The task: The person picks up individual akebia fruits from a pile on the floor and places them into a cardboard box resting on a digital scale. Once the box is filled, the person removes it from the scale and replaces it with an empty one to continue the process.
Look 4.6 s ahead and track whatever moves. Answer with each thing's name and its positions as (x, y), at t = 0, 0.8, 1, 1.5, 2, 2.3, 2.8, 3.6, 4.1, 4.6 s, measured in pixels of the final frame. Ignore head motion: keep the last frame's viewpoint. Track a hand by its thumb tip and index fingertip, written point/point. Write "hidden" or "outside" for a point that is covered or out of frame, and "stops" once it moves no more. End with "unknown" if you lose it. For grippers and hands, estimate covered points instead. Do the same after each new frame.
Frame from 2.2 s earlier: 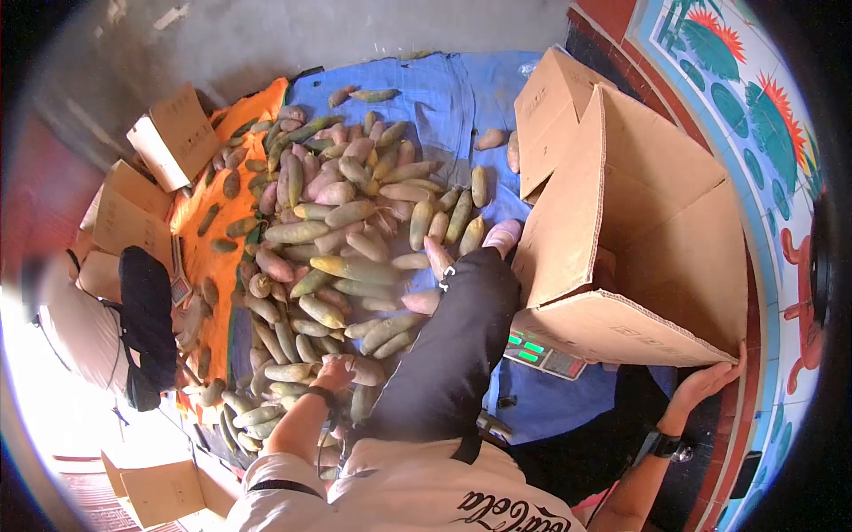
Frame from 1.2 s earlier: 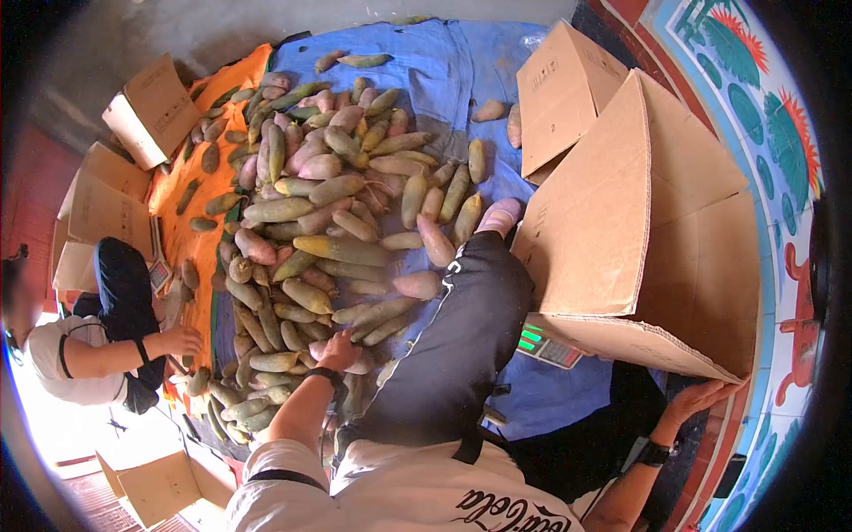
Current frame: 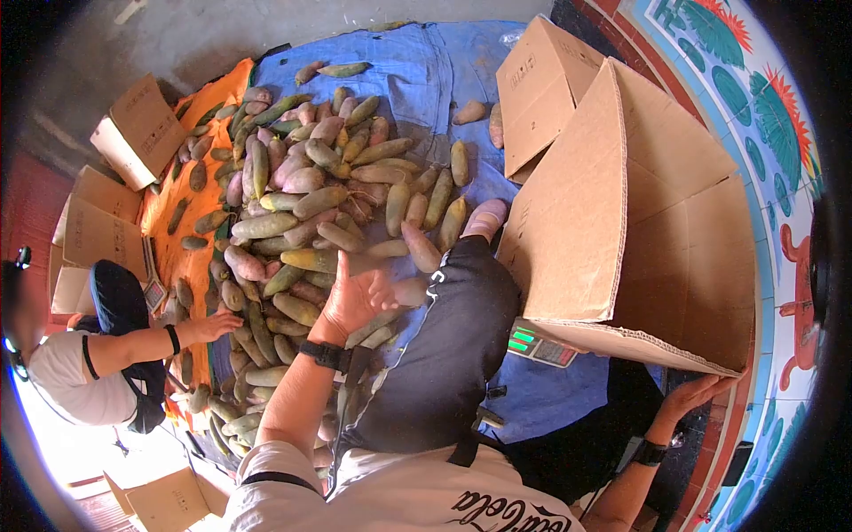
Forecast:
left hand: (337, 249)/(367, 290) (334, 255)/(352, 293) (335, 252)/(375, 279) (329, 266)/(372, 278) (325, 252)/(376, 258) (308, 253)/(355, 249) (303, 259)/(350, 253) (298, 268)/(342, 262) (302, 274)/(342, 274) (303, 277)/(338, 280)

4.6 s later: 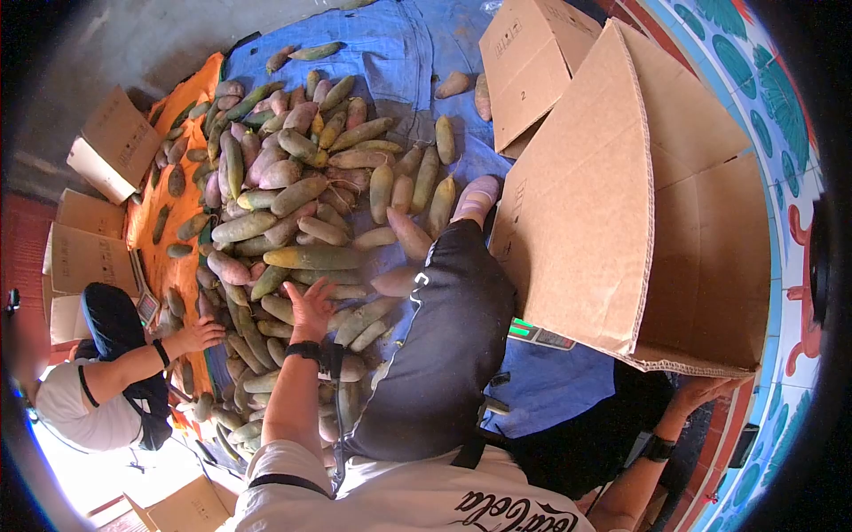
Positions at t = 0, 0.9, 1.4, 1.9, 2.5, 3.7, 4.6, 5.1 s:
long green akebia fruit with yellow end: (314, 258) (318, 258) (326, 262) (331, 276) (342, 320) (332, 314) (717, 275) (691, 290)
left hand: (286, 280)/(325, 277) (298, 262)/(275, 249) (287, 287)/(274, 265) (327, 312)/(301, 293) (344, 345)/(336, 343) (342, 323)/(330, 318) (687, 442)/(695, 291) (693, 337)/(712, 274)

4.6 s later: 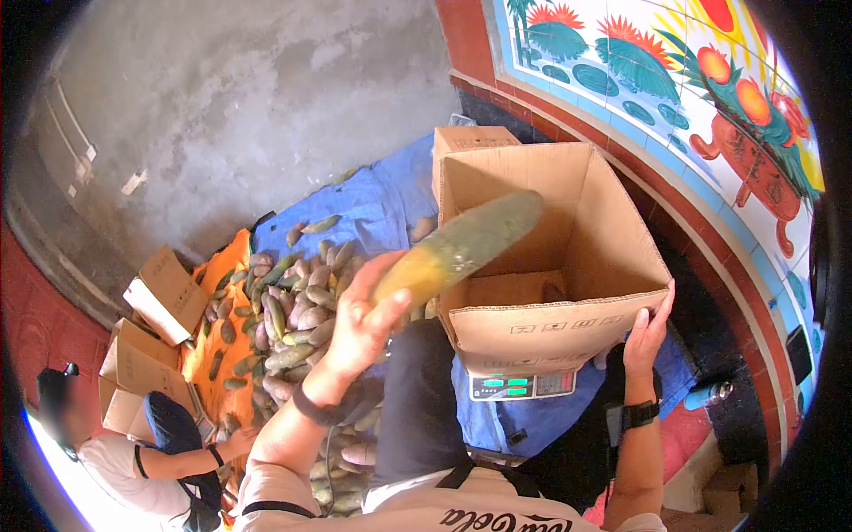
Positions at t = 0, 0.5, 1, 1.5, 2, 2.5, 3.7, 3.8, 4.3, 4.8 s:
long green akebia fruit with yellow end: (459, 246) (513, 266) (506, 283) (521, 289) (507, 301) hidden hidden hidden hidden hidden
left hand: (408, 290)/(400, 254) (494, 282)/(485, 248) (498, 296)/(487, 264) (522, 292)/(509, 272) (506, 284)/(498, 280) (505, 268)/(500, 261) (371, 437)/(368, 433) (376, 442)/(373, 436) (390, 461)/(389, 451) (401, 424)/(392, 407)

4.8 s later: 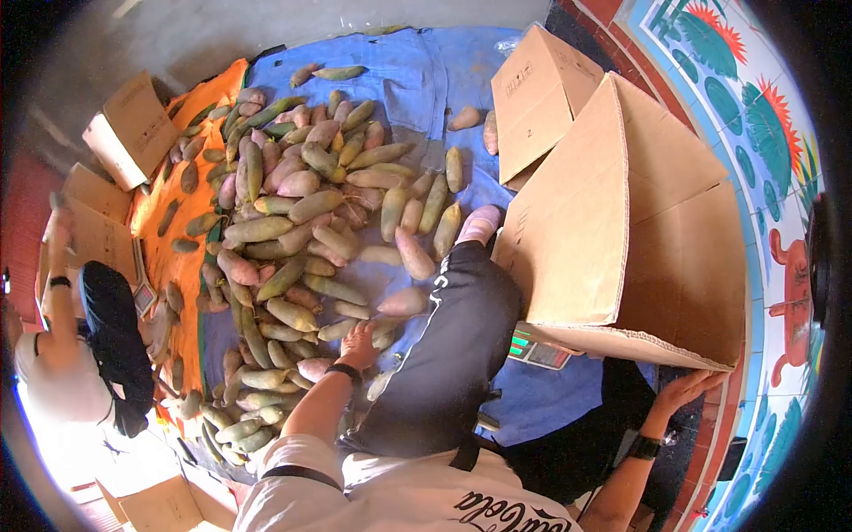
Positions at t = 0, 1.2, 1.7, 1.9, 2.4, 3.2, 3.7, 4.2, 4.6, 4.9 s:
green akebia fruit: (378, 329) (349, 338) (357, 267) (410, 209) (661, 309) (640, 319) hidden hidden hidden hidden
left hand: (378, 349)/(371, 323) (359, 334)/(350, 321) (359, 277)/(346, 253) (381, 254)/(362, 217) (633, 353)/(681, 327) (628, 360)/(672, 319) (537, 341)/(536, 278) (354, 335)/(345, 321) (334, 366)/(324, 351) (339, 376)/(331, 360)

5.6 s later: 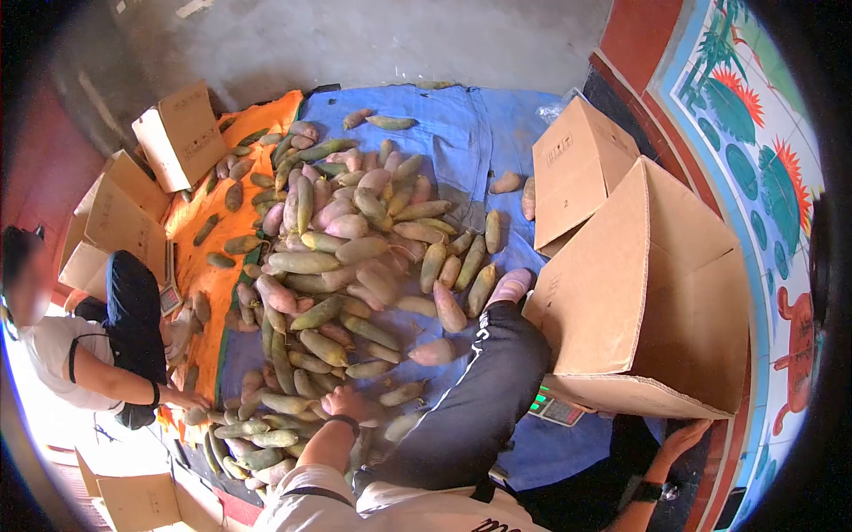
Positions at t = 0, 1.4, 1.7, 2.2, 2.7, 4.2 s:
plump pink akebia fruit: (362, 408) (357, 411) (360, 391) (368, 340) stops
left hand: (359, 407)/(355, 396) (362, 418)/(353, 407) (365, 393)/(351, 385) (357, 352)/(342, 336) (344, 381)/(342, 365) (326, 371)/(321, 368)

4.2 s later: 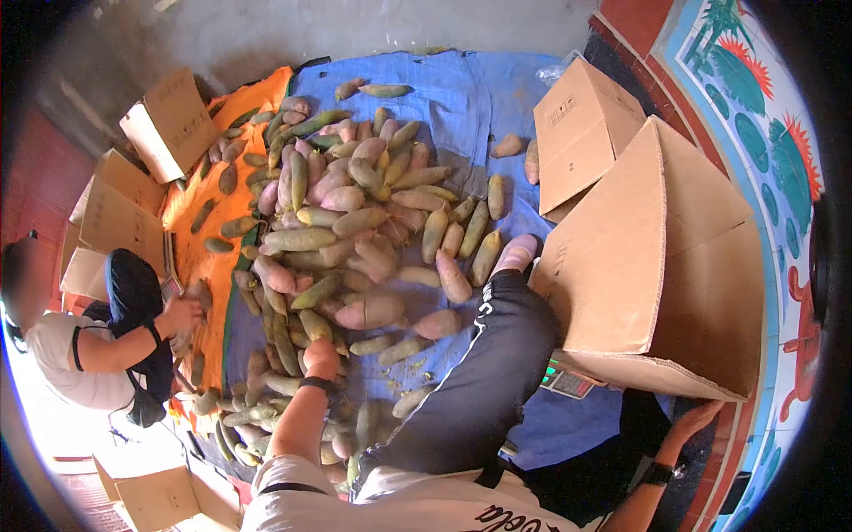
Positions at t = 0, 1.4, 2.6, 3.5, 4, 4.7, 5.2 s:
short yellow-green akebia fruit: (317, 329) (781, 318) hidden hidden hidden hidden hidden
left hand: (329, 350)/(324, 347) (788, 285)/(798, 285) (584, 342)/(588, 328) (515, 397)/(529, 372) (520, 398)/(526, 386) (518, 417)/(514, 403) (415, 350)/(410, 339)
right hand: (717, 403)/(728, 386) (710, 395)/(716, 376) (709, 392)/(711, 375) (715, 395)/(708, 384) stops

